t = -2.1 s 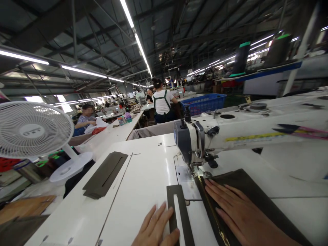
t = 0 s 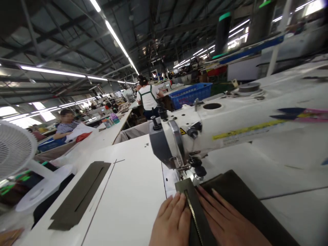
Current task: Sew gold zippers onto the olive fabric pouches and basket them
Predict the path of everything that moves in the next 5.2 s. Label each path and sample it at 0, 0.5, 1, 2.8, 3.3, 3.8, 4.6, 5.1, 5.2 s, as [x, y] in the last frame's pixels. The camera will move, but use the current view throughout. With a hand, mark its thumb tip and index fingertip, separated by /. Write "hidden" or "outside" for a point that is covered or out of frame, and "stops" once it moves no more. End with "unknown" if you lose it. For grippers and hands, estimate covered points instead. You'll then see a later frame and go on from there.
olive fabric pouch with gold zipper: [238, 208] [221, 187] [220, 188] [227, 201] [219, 186] [217, 178] [210, 179] stops
slotted olive fabric strip: [195, 217] [194, 196] [194, 197] [195, 208] [192, 192] [190, 181] [191, 188] stops
left hand: [188, 219]/[191, 210] [184, 190]/[188, 190] [183, 191]/[187, 191] [191, 213]/[194, 209] [189, 190]/[188, 189] [183, 192]/[188, 188] [189, 194]/[191, 193] [183, 196]/[192, 193] [181, 200]/[191, 190]
right hand: [212, 223]/[189, 203] [207, 201]/[186, 187] [210, 205]/[190, 190] unknown

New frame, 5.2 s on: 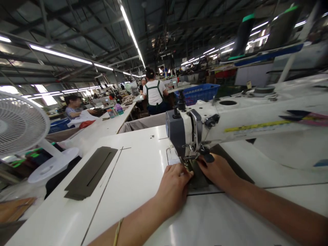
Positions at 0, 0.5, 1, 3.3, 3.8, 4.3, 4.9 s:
olive fabric pouch with gold zipper: [215, 167] [218, 166] [214, 159] [238, 176] [227, 180] [219, 183] [222, 187]
slotted olive fabric strip: [195, 174] [194, 174] [193, 169] [219, 160] [216, 164] [214, 168] [223, 161]
left hand: [184, 182]/[194, 175] [192, 181]/[194, 181] [189, 170]/[188, 172] [186, 171]/[194, 184] unknown
right hand: [200, 162]/[198, 166] [206, 181]/[194, 182] [202, 169]/[194, 175] unknown

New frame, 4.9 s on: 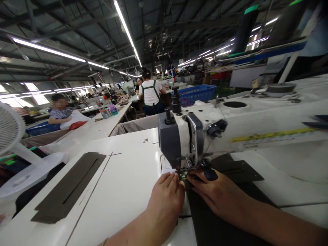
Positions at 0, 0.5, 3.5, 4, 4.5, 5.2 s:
olive fabric pouch with gold zipper: [225, 208] [222, 210] [227, 227] [221, 204] [223, 209] [210, 206]
slotted olive fabric strip: [225, 174] [223, 170] [197, 222] [193, 205] stops
left hand: [184, 186]/[183, 184] [182, 183]/[182, 182] [187, 230]/[192, 236] [186, 205]/[188, 202] [190, 197]/[188, 198] [180, 202]/[184, 203]
right hand: [198, 185]/[187, 182] [196, 180]/[187, 182] [234, 204]/[220, 195] [226, 170]/[215, 172] [216, 169]/[222, 176] [216, 178]/[204, 172]

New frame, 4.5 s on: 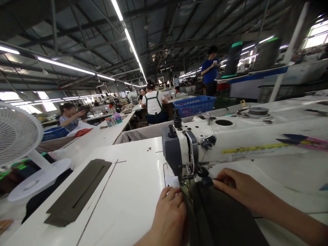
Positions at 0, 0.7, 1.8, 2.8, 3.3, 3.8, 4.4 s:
olive fabric pouch with gold zipper: [223, 217] [211, 213] [224, 215] [216, 204] [215, 199] [213, 201] [222, 201]
slotted olive fabric strip: [196, 215] [197, 213] [201, 228] [195, 212] [195, 211] [197, 213] [197, 210]
left hand: [193, 205]/[190, 206] [184, 209]/[187, 210] [188, 202]/[192, 201] [192, 202]/[191, 203] [190, 207]/[193, 195] [190, 211]/[194, 199] [194, 216]/[197, 213]
right hand: [216, 179]/[223, 185] [215, 187]/[205, 181] [199, 200]/[189, 193] [201, 200]/[188, 189] [197, 185]/[192, 189] unknown

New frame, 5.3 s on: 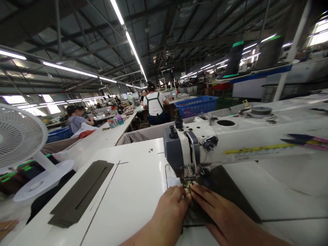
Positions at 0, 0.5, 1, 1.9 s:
olive fabric pouch with gold zipper: [218, 195] [215, 192] [209, 186] [211, 182]
slotted olive fabric strip: [192, 202] [193, 198] [191, 192] [189, 188]
left hand: [190, 205]/[195, 200] [190, 205]/[191, 207] [189, 194]/[189, 195] [186, 192]/[188, 194]
right hand: [212, 220]/[191, 197] [209, 213]/[193, 201] [203, 195]/[189, 190] [189, 193]/[184, 187]

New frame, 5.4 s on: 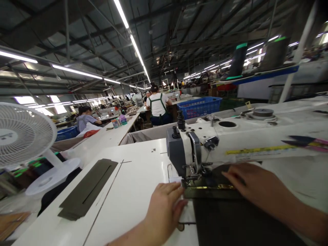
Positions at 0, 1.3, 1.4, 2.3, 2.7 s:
olive fabric pouch with gold zipper: [231, 208] [228, 213] [228, 211] [230, 207] [246, 208]
slotted olive fabric strip: [218, 188] [224, 181] [224, 180] [225, 182] [254, 217]
left hand: [186, 202]/[191, 198] [188, 195]/[190, 195] [188, 194]/[190, 195] [188, 193]/[190, 196] [194, 212]/[192, 194]
right hand: [221, 182]/[223, 185] [199, 188]/[190, 190] [199, 188]/[190, 190] [199, 190]/[190, 188] [213, 226]/[211, 195]

